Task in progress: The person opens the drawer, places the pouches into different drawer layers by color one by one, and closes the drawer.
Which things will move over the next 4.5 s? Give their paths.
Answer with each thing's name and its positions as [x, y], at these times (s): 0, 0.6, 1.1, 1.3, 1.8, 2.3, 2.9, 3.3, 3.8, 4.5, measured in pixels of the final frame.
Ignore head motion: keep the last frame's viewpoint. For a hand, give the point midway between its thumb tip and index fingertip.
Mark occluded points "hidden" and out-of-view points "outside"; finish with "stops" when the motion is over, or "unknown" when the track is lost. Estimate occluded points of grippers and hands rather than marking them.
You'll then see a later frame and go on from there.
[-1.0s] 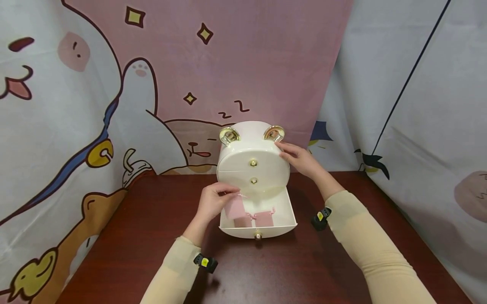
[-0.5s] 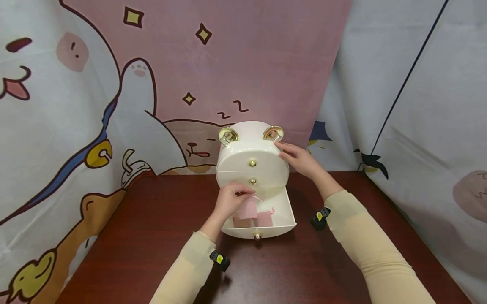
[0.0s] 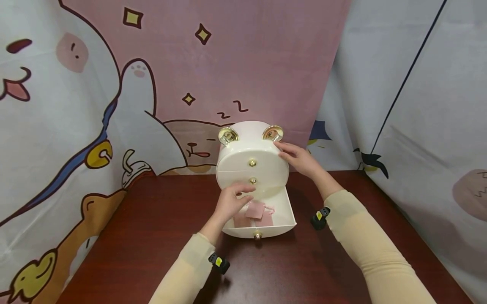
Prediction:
white drawer with gold knob: [258, 216] [258, 216] [258, 216] [258, 216] [258, 216] [257, 216] [257, 215] [256, 210] [255, 201] hidden
left hand: [259, 193] [260, 200] [259, 220] [260, 229] [263, 242] [265, 241] [264, 237] [263, 228] [261, 215] unknown

